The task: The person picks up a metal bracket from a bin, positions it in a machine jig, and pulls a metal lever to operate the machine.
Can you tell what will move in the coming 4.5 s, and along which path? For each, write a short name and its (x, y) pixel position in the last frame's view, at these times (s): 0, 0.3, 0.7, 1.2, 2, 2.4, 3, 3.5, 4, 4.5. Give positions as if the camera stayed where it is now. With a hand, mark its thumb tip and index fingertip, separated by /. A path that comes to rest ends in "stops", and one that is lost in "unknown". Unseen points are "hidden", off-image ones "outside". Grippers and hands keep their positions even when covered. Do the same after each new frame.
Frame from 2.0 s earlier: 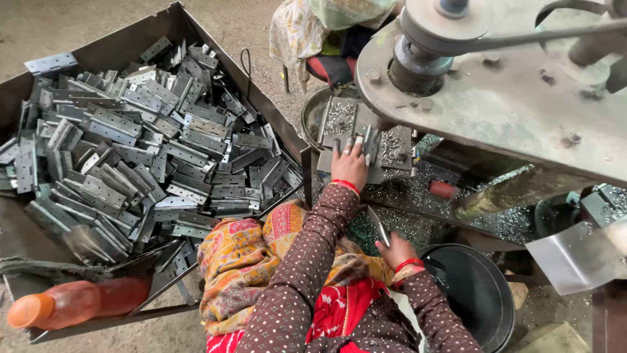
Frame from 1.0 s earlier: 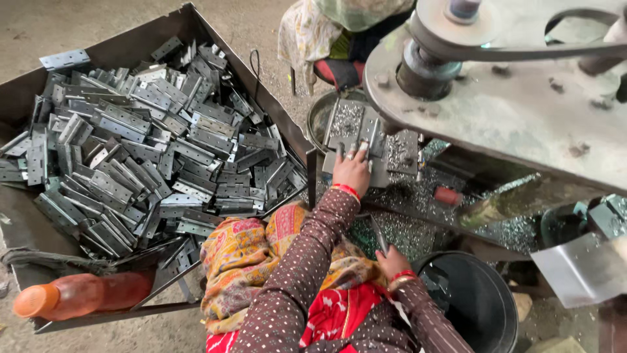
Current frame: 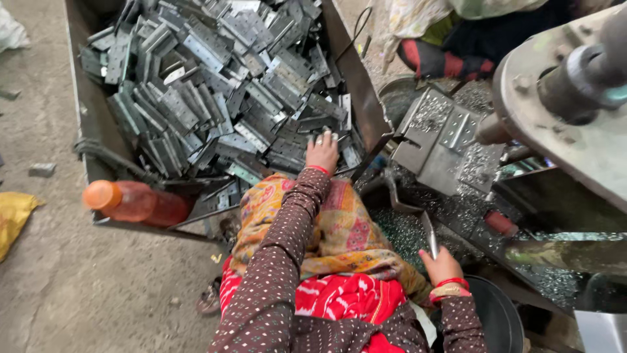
steel hinge bracket: (458, 131) (458, 131) (458, 131) (458, 131) (457, 127) (459, 124) (464, 123) (462, 116) (465, 113) hidden
steel hinge bracket: hidden (326, 138) (320, 146) (431, 148) (446, 157) (450, 154) (455, 152) (456, 144) (461, 140) (461, 139)
left hand: (334, 148)/(334, 133) (334, 148)/(334, 135) (330, 156)/(326, 147) (413, 179)/(429, 161) (441, 180)/(436, 174) (442, 177)/(437, 171) (441, 181)/(437, 174) (447, 169)/(443, 167) (448, 163)/(445, 162) (444, 168)/(442, 165)

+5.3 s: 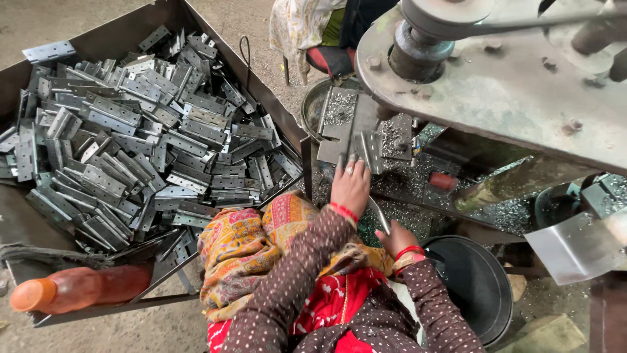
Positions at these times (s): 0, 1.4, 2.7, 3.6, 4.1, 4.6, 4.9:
steel hinge bracket: (364, 153) (363, 144) (366, 130) (366, 119) stops
left hand: (365, 175)/(364, 165) (364, 167)/(359, 162) (363, 153)/(361, 153) (365, 145)/(362, 148) (258, 176)/(255, 165) (213, 183)/(190, 167) (196, 185)/(193, 177)

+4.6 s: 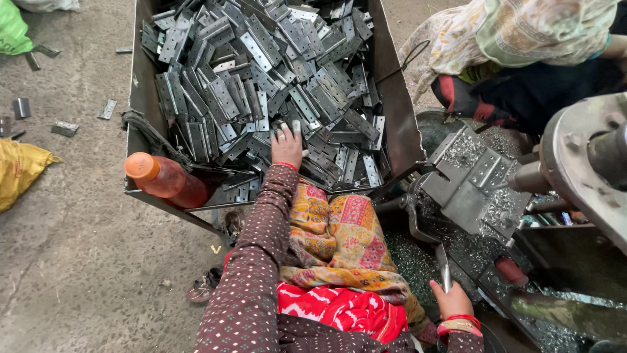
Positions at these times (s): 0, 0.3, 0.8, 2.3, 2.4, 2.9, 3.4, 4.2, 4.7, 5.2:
bent metal lever: (441, 257) (442, 255) (438, 260) (427, 269) (427, 262) (426, 265) (431, 262) (424, 264) (428, 266) (438, 263)
steel hinge bracket: (287, 129) (289, 137) (458, 195) (475, 198) (474, 189) (474, 192) (476, 189) (485, 179) (488, 177) (488, 184)
left hand: (306, 150)/(296, 126) (295, 145)/(296, 137) (442, 219)/(457, 206) (462, 215)/(458, 209) (462, 212)/(458, 207) (459, 213)/(455, 207) (462, 207)/(458, 205) (469, 201)/(468, 198) (472, 197)/(469, 197) (469, 207)/(466, 206)
right hand: (432, 282)/(441, 293) (433, 281)/(443, 290) (428, 281)/(439, 287) (421, 282)/(429, 289) (420, 282)/(428, 288) (417, 282)/(424, 288) (423, 284)/(430, 290) (418, 282)/(425, 287) (420, 285)/(429, 292) (427, 285)/(439, 291)

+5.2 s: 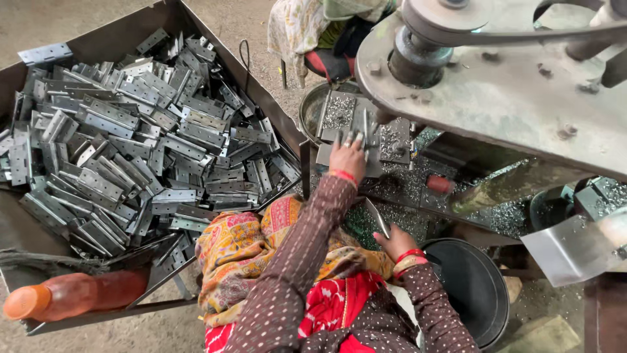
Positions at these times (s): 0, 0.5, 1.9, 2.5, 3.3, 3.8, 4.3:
steel hinge bracket: (364, 129) (366, 159) (357, 143) (360, 141) (361, 128) (358, 121) (366, 116)
left hand: (361, 156)/(360, 156) (368, 172)/(367, 167) (358, 162)/(354, 159) (358, 164)/(356, 159) (357, 148)/(356, 148) (355, 151)/(354, 151) (355, 161)/(355, 153)
right hand: (376, 236)/(389, 234) (374, 231)/(387, 230) (374, 232)/(386, 232) (371, 237)/(382, 236) (371, 237)/(382, 238) (371, 235)/(382, 236) (365, 234)/(374, 235)

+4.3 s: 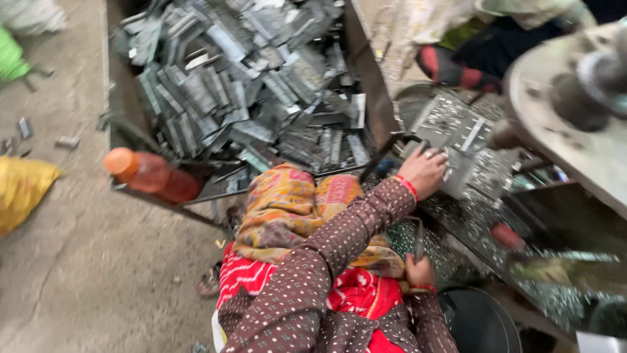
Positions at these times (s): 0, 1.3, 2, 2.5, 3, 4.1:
bent metal lever: (418, 234) (431, 227) (428, 233) (425, 233) (423, 234) (417, 240)
steel hinge bracket: hidden (252, 146) (309, 131) (430, 169) (449, 162) (455, 162)
left hand: (440, 175)/(442, 168) (256, 169)/(269, 159) (316, 141)/(315, 137) (419, 195)/(424, 166) (439, 181)/(437, 177) (442, 177)/(441, 172)
right hand: (407, 250)/(414, 255) (424, 252)/(436, 260) (420, 254)/(432, 259) (416, 256)/(430, 260) (415, 256)/(428, 262) (409, 254)/(418, 261)

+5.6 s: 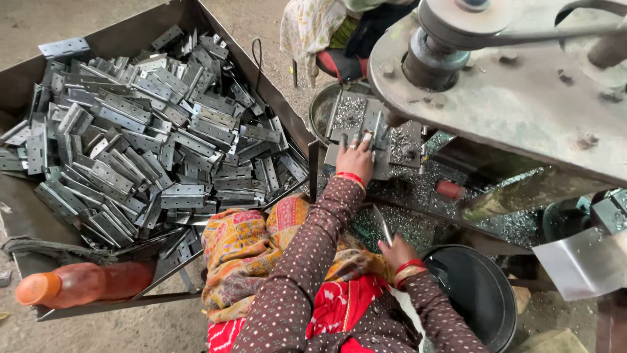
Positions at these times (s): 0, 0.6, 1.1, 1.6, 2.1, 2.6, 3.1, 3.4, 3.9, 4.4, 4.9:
steel hinge bracket: (373, 130) (375, 120) (387, 179) (365, 155) (370, 143) (368, 150) (367, 145) (369, 143) (372, 138) (371, 132) (375, 130)
left hand: (369, 157)/(367, 155) (371, 149)/(369, 149) (376, 185)/(378, 179) (370, 177)/(359, 159) (371, 162)/(367, 154) (369, 168)/(365, 164) (365, 162)/(363, 160) (367, 162)/(364, 156) (368, 157)/(367, 155) (367, 157)/(367, 154) (371, 157)/(368, 160)

